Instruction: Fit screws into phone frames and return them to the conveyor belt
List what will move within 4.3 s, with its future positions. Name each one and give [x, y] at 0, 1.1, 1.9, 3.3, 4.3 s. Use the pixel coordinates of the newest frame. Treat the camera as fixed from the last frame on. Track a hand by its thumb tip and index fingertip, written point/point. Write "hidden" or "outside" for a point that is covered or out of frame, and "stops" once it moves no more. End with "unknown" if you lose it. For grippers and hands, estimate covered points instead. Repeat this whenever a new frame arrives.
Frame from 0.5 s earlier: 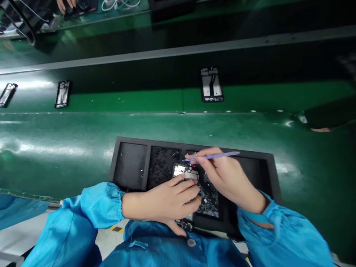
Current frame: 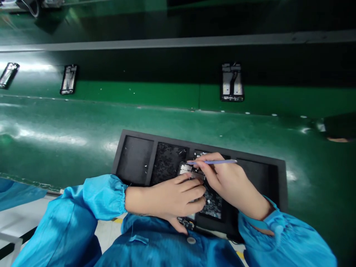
light blue tweezers: [212, 162] [222, 150] [223, 149] [205, 157] [218, 161]
left hand: [190, 235]/[203, 198] [178, 158]/[182, 160] [181, 157]/[181, 162] [195, 235]/[207, 204] [183, 166]/[186, 164]
right hand: [199, 161]/[196, 164] [207, 151]/[202, 152] [211, 148]/[202, 147] [192, 156]/[188, 156] [204, 162]/[199, 164]

